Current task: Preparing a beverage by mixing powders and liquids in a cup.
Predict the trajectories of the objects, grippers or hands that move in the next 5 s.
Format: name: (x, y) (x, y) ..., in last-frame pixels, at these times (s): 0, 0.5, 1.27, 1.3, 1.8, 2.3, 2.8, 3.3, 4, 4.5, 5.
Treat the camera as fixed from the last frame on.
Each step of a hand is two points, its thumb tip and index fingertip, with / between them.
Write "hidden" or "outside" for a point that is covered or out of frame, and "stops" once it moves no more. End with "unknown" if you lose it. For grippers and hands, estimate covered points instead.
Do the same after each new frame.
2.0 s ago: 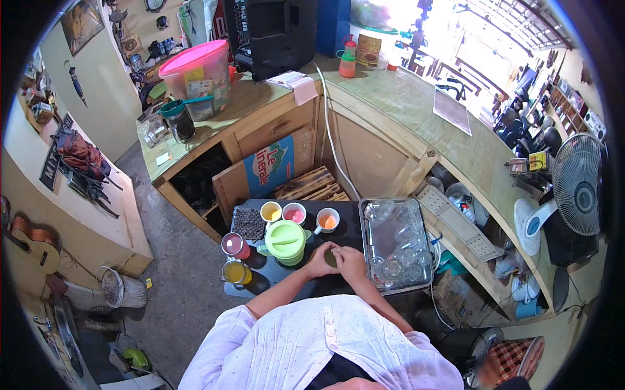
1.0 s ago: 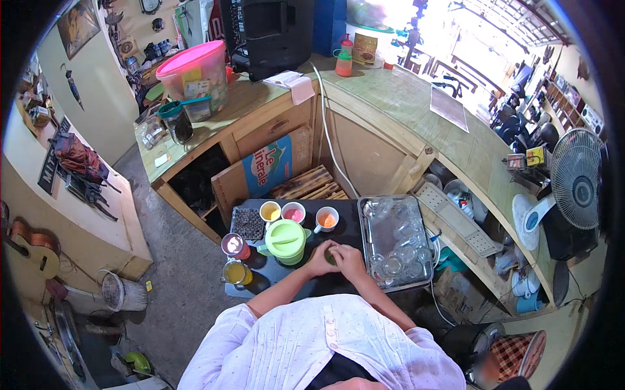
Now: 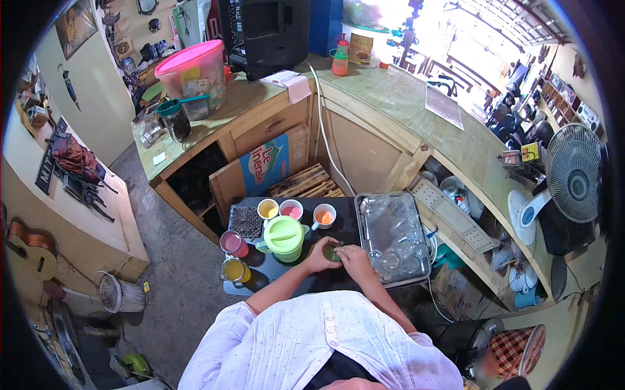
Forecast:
left hand: (341, 265)/(338, 243) (341, 264)/(338, 244) (341, 264)/(337, 244) (341, 264)/(337, 244) (341, 264)/(338, 244) (342, 263)/(337, 243) (341, 265)/(336, 242) (339, 268)/(324, 235) (334, 270)/(331, 243) stops

